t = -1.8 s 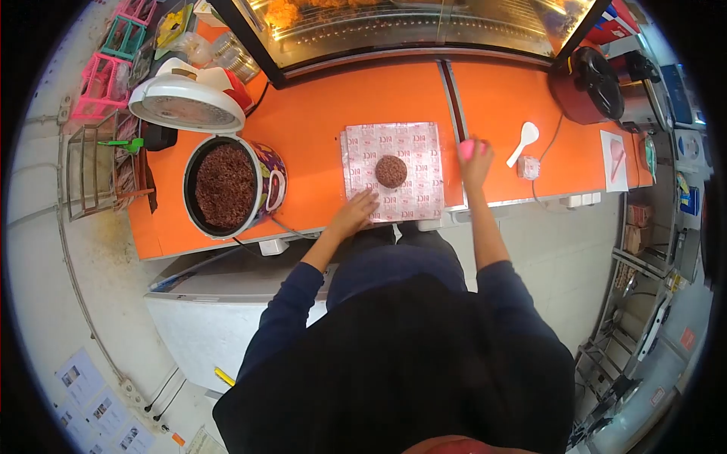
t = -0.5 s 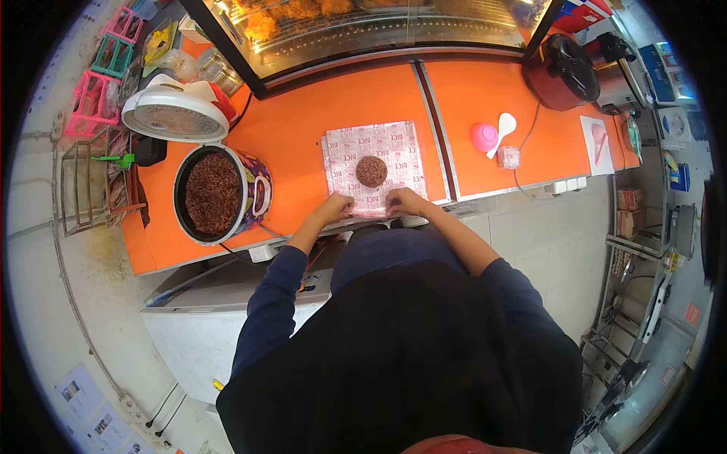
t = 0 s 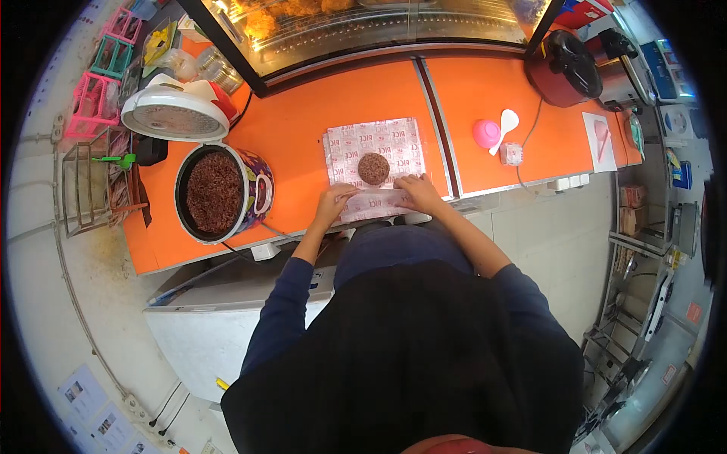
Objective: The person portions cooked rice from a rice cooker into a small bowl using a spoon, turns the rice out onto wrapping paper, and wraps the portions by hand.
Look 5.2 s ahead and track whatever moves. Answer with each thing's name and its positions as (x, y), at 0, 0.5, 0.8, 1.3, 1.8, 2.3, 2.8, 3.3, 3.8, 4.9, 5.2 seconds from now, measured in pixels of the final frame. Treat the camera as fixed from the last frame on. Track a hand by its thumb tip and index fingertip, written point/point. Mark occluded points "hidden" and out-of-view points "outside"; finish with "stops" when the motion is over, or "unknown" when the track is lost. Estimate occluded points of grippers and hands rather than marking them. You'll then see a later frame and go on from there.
small pink bowl: (486, 133) (486, 133) (486, 133) (486, 133) (486, 133) (486, 133) (486, 133) (486, 133) (486, 133) (483, 136) (428, 139)
printed paper wrapper with rice portion: (374, 169) (374, 170) (372, 168) (372, 169) (376, 186) (376, 184) (372, 176) (374, 184) (360, 197) (537, 154) (536, 157)
left hand: (352, 196)/(356, 189) (343, 180)/(344, 184) (344, 184)/(333, 175) (378, 205)/(379, 181) (384, 213)/(377, 196) (360, 203)/(363, 189) (357, 178)/(357, 172) (357, 193)/(359, 183) (372, 209)/(361, 187) (472, 143)/(492, 129) (426, 141)/(418, 128)
right hand: (397, 201)/(400, 191) (412, 172)/(411, 175) (408, 166)/(410, 153) (386, 146)/(380, 135) (381, 196)/(380, 192) (397, 197)/(392, 185) (387, 173)/(387, 165) (390, 191)/(390, 184) (352, 186)/(369, 161) (542, 149)/(551, 153) (502, 125)/(509, 125)

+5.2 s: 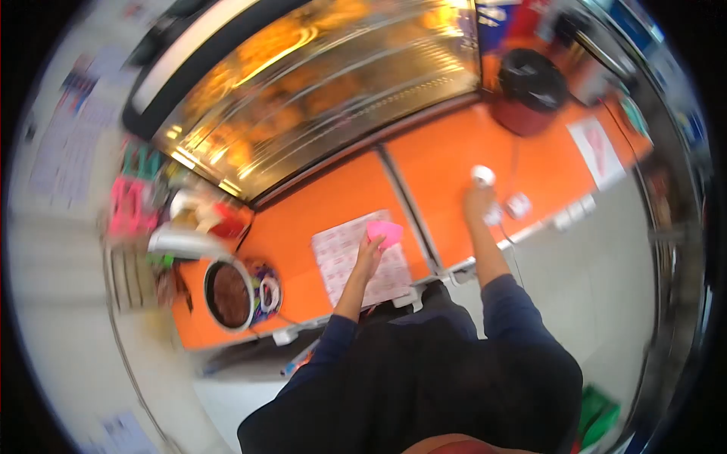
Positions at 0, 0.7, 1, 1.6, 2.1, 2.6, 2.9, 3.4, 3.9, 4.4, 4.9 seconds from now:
small pink bowl: (384, 234) (225, 352) (254, 345) (246, 340) (244, 341) (221, 348) (207, 318) (199, 321) (197, 347) (200, 345) (206, 343)
white rice spoon: (483, 178) (236, 293) (213, 278) (229, 284) (236, 297) (229, 283) (199, 295) (203, 309) (230, 299) (239, 303) (220, 295)
left hand: (382, 236)/(379, 223) (242, 352)/(227, 344) (272, 345)/(252, 334) (268, 339)/(245, 324) (265, 339)/(242, 324) (238, 345)/(222, 339) (218, 310)/(210, 309) (218, 312)/(191, 309) (211, 339)/(188, 351) (214, 339)/(199, 338) (221, 337)/(203, 335)
right hand: (474, 185)/(482, 182) (247, 285)/(242, 280) (211, 275)/(213, 269) (232, 279)/(232, 278) (239, 291)/(240, 290) (227, 281)/(232, 280) (202, 292)/(201, 288) (208, 303)/(205, 300) (232, 292)/(233, 292) (239, 297)/(239, 296) (221, 289)/(222, 286)

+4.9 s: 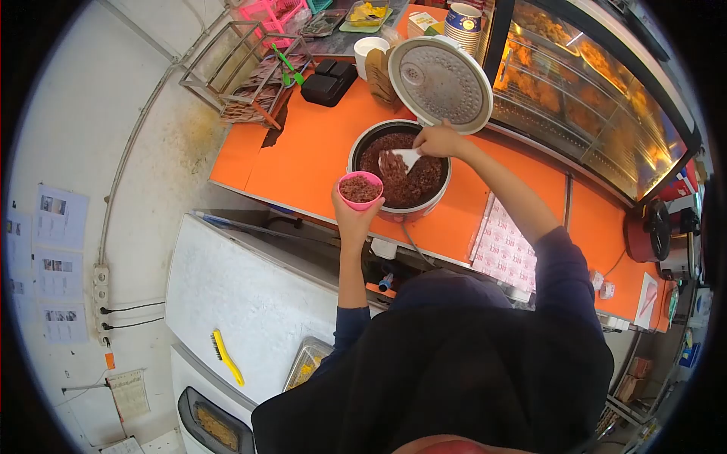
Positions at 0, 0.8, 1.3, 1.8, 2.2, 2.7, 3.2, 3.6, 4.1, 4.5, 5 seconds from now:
small pink bowl: (360, 191) (368, 167) (340, 190) (350, 188) (375, 179) (403, 163) (402, 168) (407, 166) (400, 174) (396, 172) (392, 157)
white rice spoon: (406, 157) (392, 148) (414, 184) (410, 181) (399, 143) (420, 151) (405, 172) (406, 165) (402, 175) (397, 171) (398, 159)
left hand: (383, 199)/(346, 177) (393, 177)/(354, 154) (366, 197)/(327, 178) (373, 196)/(335, 175) (398, 189)/(363, 165) (424, 174)/(388, 138) (419, 185)/(387, 148) (423, 188)/(403, 152) (412, 198)/(399, 158) (413, 195)/(396, 156) (419, 167)/(377, 140)
right hand: (420, 153)/(417, 151) (411, 146)/(412, 144) (424, 179)/(429, 175) (418, 177)/(420, 177) (420, 155)/(420, 149) (445, 182)/(444, 154) (427, 188)/(418, 174) (432, 182)/(432, 162) (429, 194)/(418, 179) (429, 193)/(421, 171) (417, 186)/(422, 166)

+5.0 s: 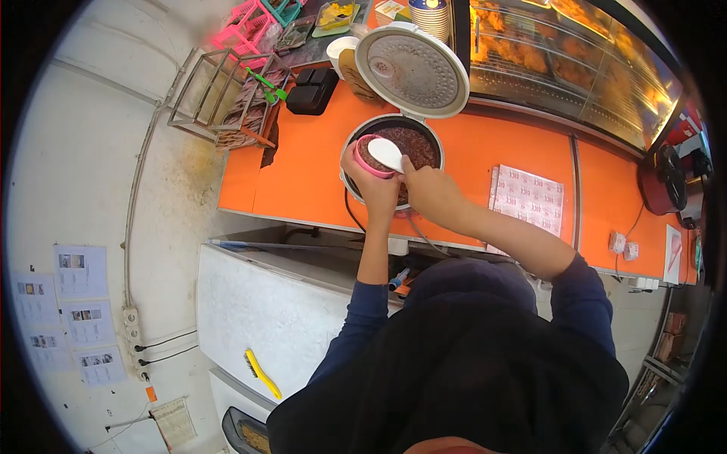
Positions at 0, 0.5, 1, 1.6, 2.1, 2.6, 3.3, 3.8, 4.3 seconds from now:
small pink bowl: (376, 157) (366, 168) (522, 222) (548, 211) (601, 237) stops
left hand: (404, 162)/(355, 144) (391, 174)/(350, 157) (509, 248)/(514, 213) (499, 255)/(515, 239) (506, 253)/(520, 242) (505, 250)/(507, 245) (509, 252)/(510, 242) (520, 257)/(521, 246) (506, 237)/(509, 238)
right hand: (405, 181)/(407, 159) (407, 141)/(411, 122) (547, 216)/(533, 204) (545, 216)/(557, 202) (557, 230)/(555, 228) (525, 258)/(522, 240) (528, 257)/(528, 250) (529, 254)/(530, 250) (555, 249)/(556, 249)

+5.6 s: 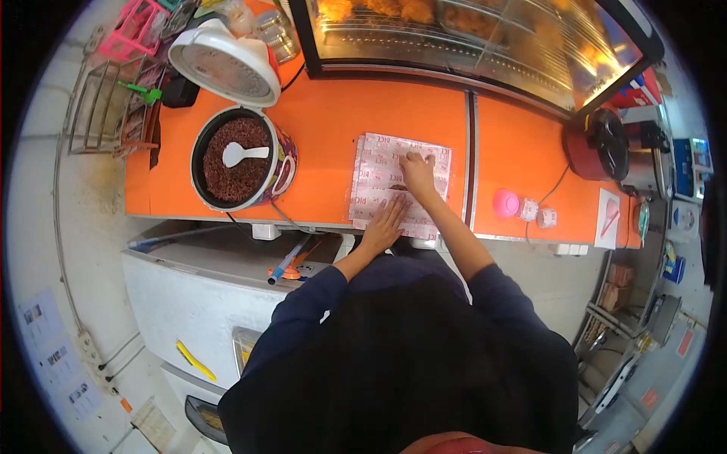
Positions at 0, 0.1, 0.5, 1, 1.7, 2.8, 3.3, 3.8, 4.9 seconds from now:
small pink bowl: (505, 204) (505, 204) (505, 204) (505, 204) (505, 204) (505, 204) (507, 204) (436, 177) (257, 231)
white rice spoon: (243, 153) (243, 153) (243, 153) (243, 153) (243, 153) (243, 153) (243, 153) (243, 153) (197, 163)
printed paper wrapper with rice portion: (400, 188) (398, 191) (399, 208) (400, 207) (397, 203) (452, 202) (551, 233) (565, 221) (565, 221)
left hand: (403, 230)/(406, 203) (404, 232)/(404, 204) (399, 232)/(399, 213) (377, 218)/(384, 206) (381, 197)/(383, 190) (449, 229)/(458, 192) (494, 215)/(518, 204) (433, 179)/(430, 165) (273, 246)/(242, 214)
right hand: (402, 167)/(402, 163) (403, 189)/(403, 188) (408, 214)/(404, 208) (416, 221)/(416, 208) (420, 202)/(418, 194) (467, 188)/(457, 186) (564, 228)/(566, 236) (492, 192)/(490, 185) (204, 163)/(205, 157)

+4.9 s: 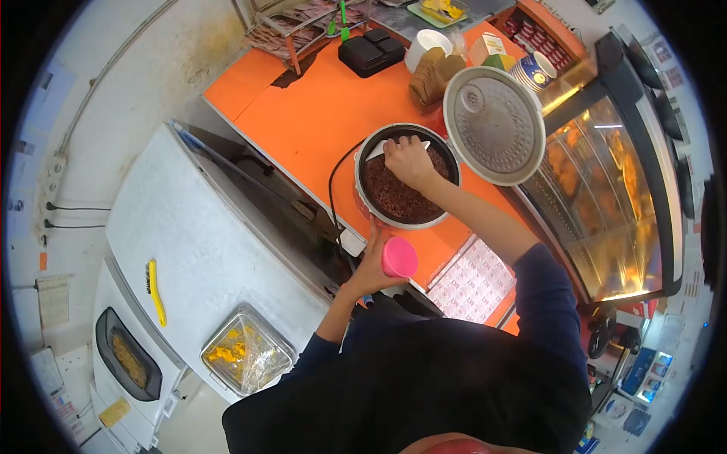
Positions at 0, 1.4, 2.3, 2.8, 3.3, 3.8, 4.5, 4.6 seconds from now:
small pink bowl: (399, 258) (411, 248) (408, 248) (385, 242) (418, 183) (421, 171) (379, 163) (378, 163)
white rice spoon: (382, 149) (405, 173) (425, 189) (427, 188) (445, 158) (445, 182) (412, 191) (416, 198)
left hand: (407, 281)/(394, 232) (423, 266)/(401, 219) (421, 268)/(395, 214) (401, 267)/(384, 226) (440, 198)/(406, 167) (443, 188)/(416, 154) (397, 184)/(373, 145) (397, 185)/(373, 145)
right hand: (392, 157)/(395, 152) (420, 185)/(423, 178) (436, 192)/(434, 192) (427, 187)/(426, 174) (454, 177)/(458, 160) (461, 206)/(463, 188) (428, 190)/(428, 193) (434, 198)/(436, 199)

